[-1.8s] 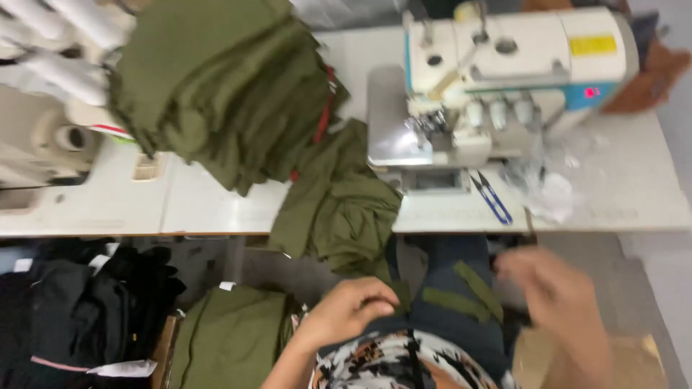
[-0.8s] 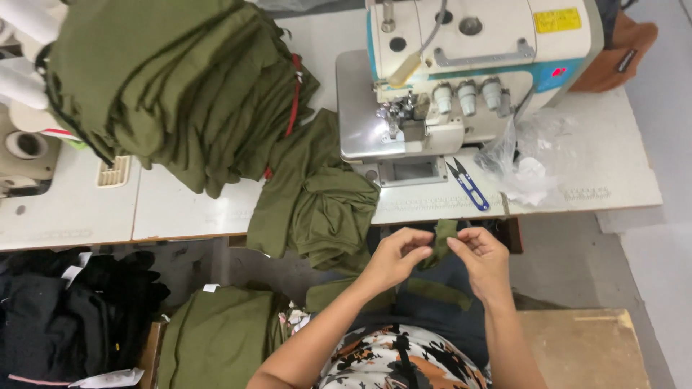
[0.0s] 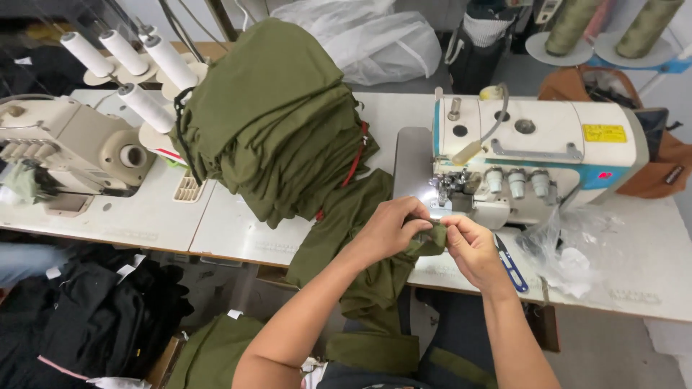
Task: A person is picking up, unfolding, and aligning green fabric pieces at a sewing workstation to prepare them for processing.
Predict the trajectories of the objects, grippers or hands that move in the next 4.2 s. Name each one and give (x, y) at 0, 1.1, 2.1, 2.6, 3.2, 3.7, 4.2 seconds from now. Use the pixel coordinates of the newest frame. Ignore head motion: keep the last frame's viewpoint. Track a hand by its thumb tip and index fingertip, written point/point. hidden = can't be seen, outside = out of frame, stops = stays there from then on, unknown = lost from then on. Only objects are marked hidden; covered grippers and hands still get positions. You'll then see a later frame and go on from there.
olive green garment: (351, 249) (351, 249) (359, 246) (366, 262) (358, 238) (380, 266) (383, 257)
green fabric cuff strip: (428, 239) (429, 246) (388, 283) (389, 247) (385, 246) (434, 209) (441, 205)
left hand: (429, 224)/(427, 219) (439, 262)/(433, 244) (385, 271)/(384, 274) (391, 247)/(389, 239) (380, 248)/(383, 243) (428, 201)/(432, 203) (436, 204)/(439, 200)
right hand: (450, 227)/(438, 222) (443, 242)/(434, 238) (392, 279)/(392, 282) (394, 247)/(400, 250) (390, 247)/(394, 247) (444, 214)/(444, 211) (449, 209)/(450, 204)

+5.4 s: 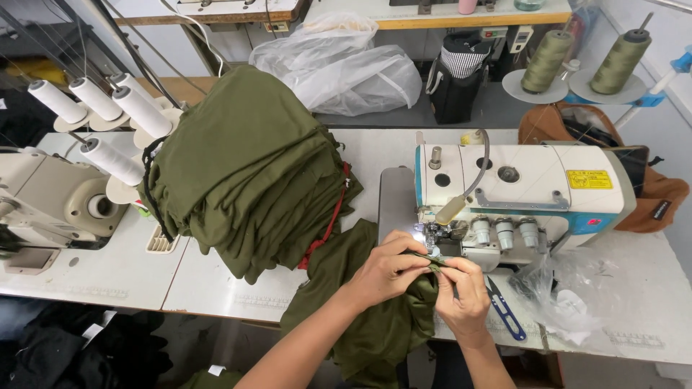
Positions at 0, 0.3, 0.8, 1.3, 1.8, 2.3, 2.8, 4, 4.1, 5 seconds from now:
olive green garment: (368, 313) (368, 317) (364, 320) (352, 315) (333, 323) (325, 327) (333, 321) (370, 297) (371, 299) (356, 293)
green fabric cuff strip: (435, 264) (435, 267) (434, 270) (432, 281) (400, 311) (365, 321) (333, 291) hidden hidden hidden
left hand: (429, 267)/(428, 263) (430, 269)/(427, 270) (429, 267)/(426, 270) (422, 276)/(421, 282) (392, 314)/(394, 307) (356, 318)/(359, 314) (314, 282)/(322, 281) (427, 223)/(420, 208) (426, 223)/(420, 208) (416, 265)/(430, 262)
right hand: (442, 269)/(442, 269) (441, 273)/(443, 274) (444, 270)/(444, 276) (440, 278)/(442, 288) (409, 314)/(410, 310) (378, 316)/(377, 310) (349, 289)/(351, 288) (435, 255)/(444, 260) (434, 257)/(442, 260) (437, 264)/(443, 266)

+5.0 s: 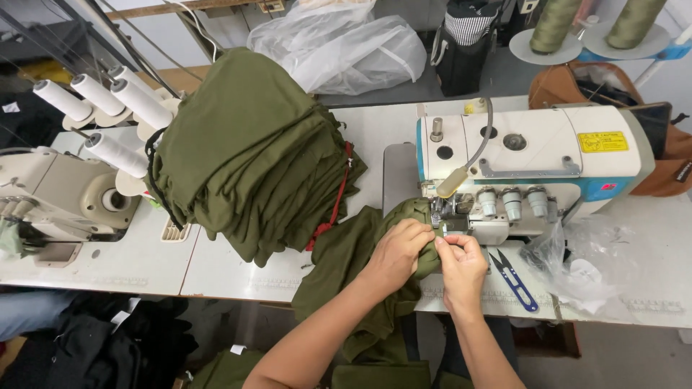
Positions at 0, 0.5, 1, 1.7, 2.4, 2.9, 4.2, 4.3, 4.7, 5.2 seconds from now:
olive green garment: (357, 272) (350, 275) (325, 279) (327, 283) (324, 293) (358, 312) (353, 308) (355, 306) (351, 303) (353, 314)
left hand: (416, 242)/(430, 238) (421, 248)/(430, 241) (385, 275)/(399, 265) (404, 254)/(409, 261) (400, 236)/(385, 255) (386, 221)/(384, 223) (393, 274)/(382, 275) (388, 270)/(383, 275) (413, 304)/(410, 304) (411, 284)/(403, 288)
right hand: (438, 240)/(444, 242) (437, 237)/(443, 234) (412, 246)/(414, 237) (414, 254)/(411, 249) (410, 250)/(412, 243) (426, 244)/(422, 228) (424, 243)/(420, 241) (420, 242)/(414, 238) (422, 276)/(409, 264) (421, 275)/(426, 277)

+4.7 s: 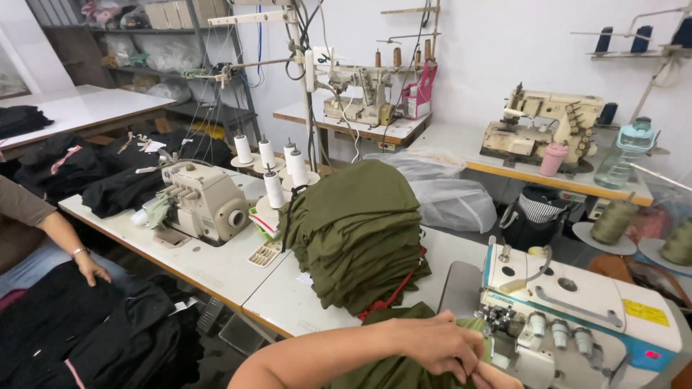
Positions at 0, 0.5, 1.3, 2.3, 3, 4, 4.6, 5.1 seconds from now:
olive green garment: (400, 367) (404, 372) (407, 356) (419, 370) (417, 372) (408, 377) (409, 371) (409, 377)
left hand: (464, 378)/(460, 378) (467, 357)/(460, 358) (488, 310)/(460, 308) (483, 336)/(471, 331) (468, 343)/(453, 334) (447, 345)/(451, 324) (469, 357)/(463, 345) (468, 365)/(455, 350)
right hand: (467, 378)/(457, 364) (472, 367)/(476, 371) (409, 384)/(411, 377) (477, 352)/(468, 334) (465, 384)/(456, 371) (463, 371)/(458, 367) (464, 364)/(458, 361) (464, 373)/(459, 371)

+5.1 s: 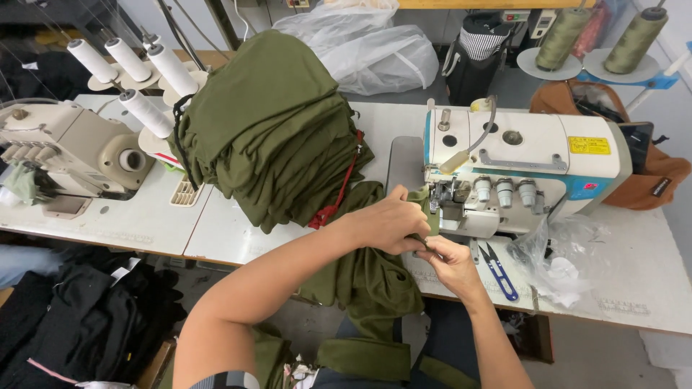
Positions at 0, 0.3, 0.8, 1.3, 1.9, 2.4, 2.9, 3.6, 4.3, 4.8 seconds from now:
olive green garment: (368, 276) (368, 276) (353, 250) (351, 248) (360, 242) (358, 243) (351, 247) (347, 251) (347, 267) (349, 257)
blue thread snips: (498, 271) (498, 271) (498, 271) (498, 271) (498, 271) (501, 264) (471, 257) (487, 257) (500, 277) (500, 277)
left hand: (422, 247)/(407, 238) (425, 245)/(415, 241) (415, 247)/(412, 254) (421, 240)/(422, 242) (427, 220)/(431, 228) (407, 211)/(426, 208) (409, 212)/(412, 210) (390, 238)/(393, 242) (321, 152)/(325, 137) (353, 212)/(362, 198)
right hand: (419, 252)/(415, 252) (423, 246)/(419, 249) (425, 249)/(415, 247) (431, 243)/(424, 235) (480, 279)/(473, 264) (496, 276)/(511, 266) (463, 266)/(470, 246) (489, 268)/(499, 255) (400, 270)/(401, 262) (371, 287)/(378, 273)

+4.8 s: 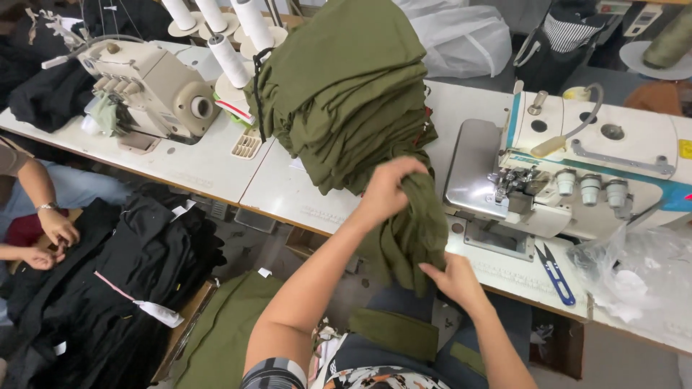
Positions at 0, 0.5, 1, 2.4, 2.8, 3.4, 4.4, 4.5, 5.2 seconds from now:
olive green garment: (405, 229) (412, 224) (427, 229) (392, 217) (403, 211) (412, 214) (411, 209) (409, 207) (418, 204)
left hand: (415, 187)/(428, 174) (379, 150)/(385, 139) (316, 298)/(369, 300) (438, 224)/(435, 209) (422, 249)/(431, 251) (431, 263)/(429, 257) (402, 216)/(399, 220) (406, 219)/(402, 222) (421, 225)/(424, 222)
right hand: (418, 263)/(426, 252) (457, 247)/(456, 249) (460, 227)/(457, 213) unknown

